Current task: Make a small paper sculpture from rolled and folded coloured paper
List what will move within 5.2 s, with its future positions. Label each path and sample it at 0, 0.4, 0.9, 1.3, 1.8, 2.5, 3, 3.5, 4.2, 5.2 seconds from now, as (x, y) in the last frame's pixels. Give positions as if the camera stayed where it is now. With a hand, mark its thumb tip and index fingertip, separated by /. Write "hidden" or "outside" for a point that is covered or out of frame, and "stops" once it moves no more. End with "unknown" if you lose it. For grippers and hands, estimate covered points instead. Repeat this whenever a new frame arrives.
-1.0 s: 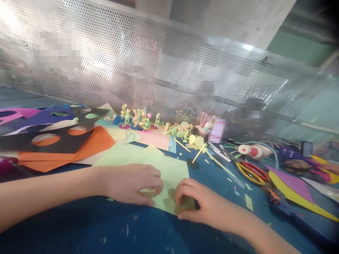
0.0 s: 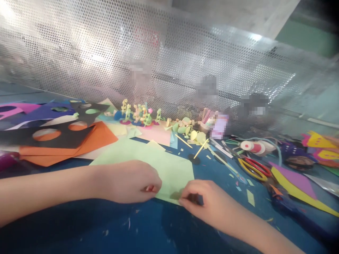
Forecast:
light green paper sheet: (148, 168) (148, 168) (148, 168) (147, 167) (148, 167) (151, 173) (152, 173) (150, 176) (147, 177) (142, 180)
left hand: (154, 190)/(149, 198) (153, 189)/(156, 191) (150, 191)/(170, 206) (150, 193)/(170, 206) (150, 192)/(170, 205) (157, 215)/(167, 215) (152, 214)/(158, 223) (136, 208)/(138, 216) (103, 202)/(120, 191) (92, 207)/(109, 194)
right hand: (182, 200)/(183, 207) (180, 203)/(191, 206) (183, 202)/(190, 205) (181, 204)/(188, 199) (204, 214)/(206, 202) (180, 220)/(183, 220) (180, 222)/(180, 214) (180, 224)/(160, 226) (177, 225)/(156, 228) (123, 226)/(109, 215)

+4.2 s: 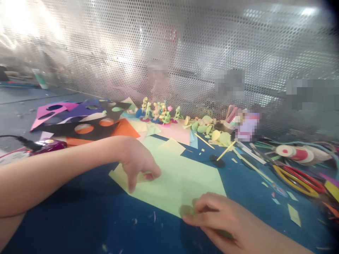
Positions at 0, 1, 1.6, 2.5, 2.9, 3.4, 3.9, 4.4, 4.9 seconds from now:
left hand: (131, 191)/(146, 183) (124, 194)/(137, 184) (122, 193)/(130, 186) (104, 182)/(119, 172) (101, 176)/(116, 173) (132, 200)/(132, 184) (127, 198)/(140, 175) (99, 186)/(123, 160) (98, 185)/(122, 160)
right hand: (205, 227)/(182, 225) (151, 217)/(138, 204) (150, 217)/(137, 204) (151, 218)/(138, 204) (151, 219)/(137, 205) (151, 221)/(138, 207) (151, 220)/(138, 206) (152, 221)/(138, 205) (188, 242)/(169, 220)

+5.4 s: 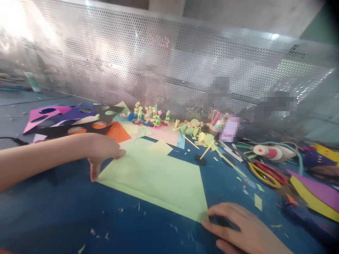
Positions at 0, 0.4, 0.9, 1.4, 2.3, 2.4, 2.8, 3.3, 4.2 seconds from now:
light green paper sheet: (155, 174) (150, 171) (137, 184) (200, 147) (181, 147) (176, 153) (180, 145) (179, 139) (178, 132)
left hand: (93, 181)/(116, 161) (121, 170)/(129, 158) (162, 128)/(163, 130) (155, 95)/(175, 112) (178, 119)/(180, 120) (179, 119)/(181, 122) (176, 115)/(179, 123) unknown
right hand: (218, 241)/(204, 225) (159, 226)/(157, 189) (163, 222)/(161, 215) (231, 128)/(228, 131) (224, 122)/(212, 125) (224, 122)/(215, 127) (218, 127)/(214, 137) (208, 133)/(206, 142) (204, 136)/(204, 143)

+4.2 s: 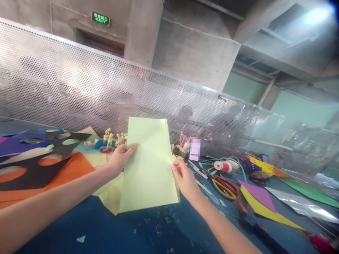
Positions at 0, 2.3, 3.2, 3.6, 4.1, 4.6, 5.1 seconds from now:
light green paper sheet: (149, 162) (130, 136) (122, 132) (124, 133) (129, 136) stops
scissors with red and yellow handles: (230, 190) (180, 169) (171, 182) stops
left hand: (138, 146)/(138, 147) (120, 130)/(120, 131) (112, 128)/(112, 129) (112, 129)/(113, 130) (117, 130)/(118, 132) stops
right hand: (172, 165)/(173, 171) (181, 157)/(173, 177) (163, 174)/(169, 197) (165, 171)/(168, 195) stops

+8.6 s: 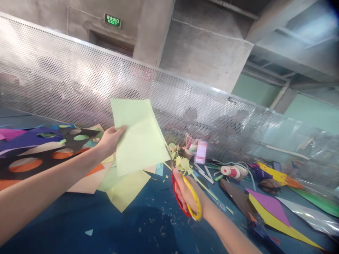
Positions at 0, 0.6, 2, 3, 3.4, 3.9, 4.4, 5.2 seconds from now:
light green paper sheet: (139, 135) (140, 132) (148, 137) (152, 142) (154, 143) (154, 142) (154, 143) (159, 152)
scissors with red and yellow handles: (179, 180) (180, 178) (183, 179) (184, 177) (185, 177) (185, 176) (186, 176) (189, 178)
left hand: (128, 128)/(128, 129) (133, 133)/(132, 126) (139, 136)/(139, 128) (143, 140)/(143, 133) (145, 141)/(144, 134) (145, 141)/(145, 133) (145, 139)/(146, 134) (148, 145)/(152, 140)
right hand: (173, 170)/(182, 196) (175, 170)/(182, 194) (180, 167)/(180, 190) (182, 166)/(180, 189) (183, 165)/(175, 186) (184, 166)/(183, 193) (182, 167)/(185, 192) (187, 163)/(171, 165)

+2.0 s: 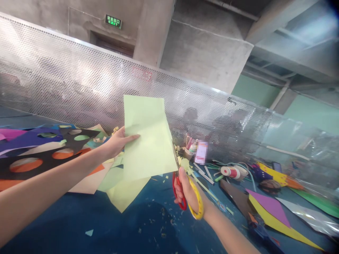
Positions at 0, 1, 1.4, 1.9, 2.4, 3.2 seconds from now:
light green paper sheet: (148, 137) (152, 142) (154, 143) (154, 142) (154, 143) (159, 152)
left hand: (139, 136)/(139, 129) (143, 140)/(143, 133) (145, 141)/(145, 134) (145, 141)/(145, 134) (145, 140)/(146, 134) (148, 146)/(152, 140)
right hand: (180, 167)/(180, 190) (182, 167)/(180, 190) (183, 165)/(175, 186) (185, 166)/(183, 193) (182, 167)/(185, 193) (187, 163)/(171, 165)

